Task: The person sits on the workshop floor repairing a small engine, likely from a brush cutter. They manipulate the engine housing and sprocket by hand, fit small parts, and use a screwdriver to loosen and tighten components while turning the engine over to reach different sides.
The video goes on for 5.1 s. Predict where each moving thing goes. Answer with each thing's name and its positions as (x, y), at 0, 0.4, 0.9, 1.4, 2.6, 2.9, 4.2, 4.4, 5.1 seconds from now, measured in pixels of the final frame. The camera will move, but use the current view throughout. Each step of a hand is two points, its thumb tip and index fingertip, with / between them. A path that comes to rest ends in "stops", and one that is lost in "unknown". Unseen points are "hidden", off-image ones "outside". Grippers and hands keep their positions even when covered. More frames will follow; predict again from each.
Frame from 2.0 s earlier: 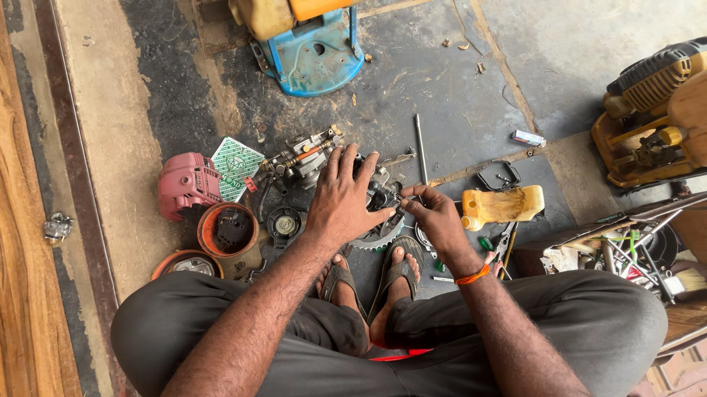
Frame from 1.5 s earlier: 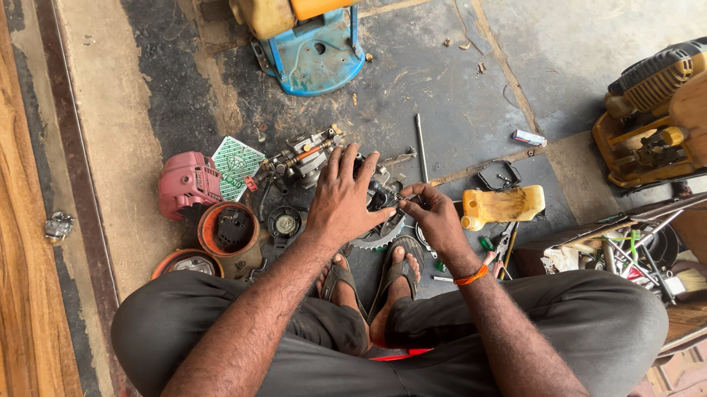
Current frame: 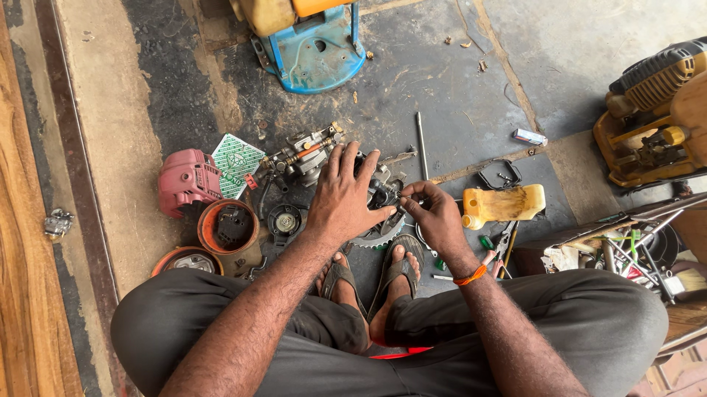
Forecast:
thin metal screwdriver: (414, 198) (414, 199) (414, 199) (414, 199) (417, 186) (410, 177) (411, 193) stops
left hand: (389, 211)/(371, 151) (389, 211)/(372, 150) (389, 210)/(372, 151) (390, 211)/(371, 150) (392, 182)/(394, 168) (384, 176)/(378, 173) (384, 167)/(380, 163) stops
right hand: (400, 200)/(402, 193) (400, 202)/(403, 194) (399, 204)/(404, 194) (400, 204)/(404, 197) (402, 186)/(398, 187) (403, 173)/(401, 182) (394, 195)/(403, 187) (395, 196)/(407, 189) (392, 191)/(404, 190)

